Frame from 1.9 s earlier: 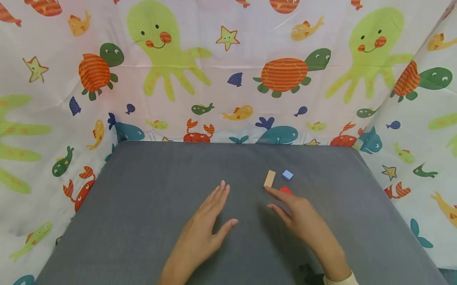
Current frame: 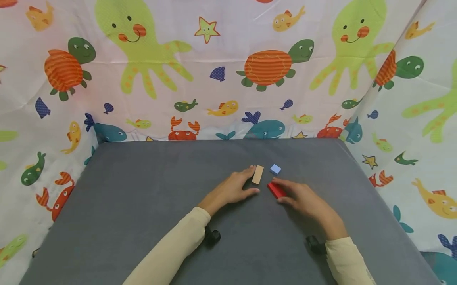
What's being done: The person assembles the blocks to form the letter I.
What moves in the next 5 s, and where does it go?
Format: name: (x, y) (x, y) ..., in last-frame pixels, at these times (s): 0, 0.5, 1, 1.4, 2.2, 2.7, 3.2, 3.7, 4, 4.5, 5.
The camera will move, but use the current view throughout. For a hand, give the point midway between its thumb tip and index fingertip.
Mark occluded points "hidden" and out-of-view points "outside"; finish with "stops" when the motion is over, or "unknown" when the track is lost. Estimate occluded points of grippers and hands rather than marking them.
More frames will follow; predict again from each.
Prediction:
natural wood rectangular block: (258, 175) (258, 175) (258, 175) (256, 175) (241, 180) (234, 184) (230, 190) (229, 194) stops
red rectangular block: (276, 190) (276, 190) (275, 190) (274, 191) (258, 200) (247, 207) (242, 217) (239, 225) (238, 226) (235, 223) (232, 219)
left hand: (259, 178) (261, 174) (263, 174) (262, 174) (247, 178) (240, 184) (237, 188) (235, 192) (235, 193) (231, 190) (232, 190)
right hand: (276, 190) (276, 190) (275, 190) (275, 190) (259, 198) (248, 205) (243, 215) (239, 223) (239, 227) (238, 224) (234, 221)

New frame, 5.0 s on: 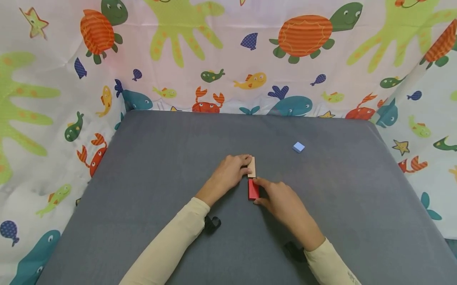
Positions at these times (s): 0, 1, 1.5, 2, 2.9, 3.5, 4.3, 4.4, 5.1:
small blue cube: (298, 147) (298, 147) (298, 147) (298, 147) (298, 147) (298, 147) (298, 147) (298, 148) (269, 146)
left hand: (254, 163) (253, 164) (255, 164) (256, 164) (256, 174) (255, 179) (257, 175) stops
right hand: (255, 192) (254, 191) (255, 189) (254, 189) (254, 189) (267, 184) (299, 147) (301, 146) (270, 147)

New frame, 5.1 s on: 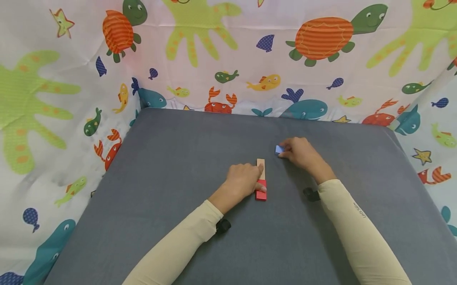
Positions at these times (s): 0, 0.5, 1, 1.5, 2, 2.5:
small blue cube: (280, 150) (265, 151) stops
right hand: (281, 151) (267, 151) (262, 151) (262, 152) (263, 151) (269, 152)

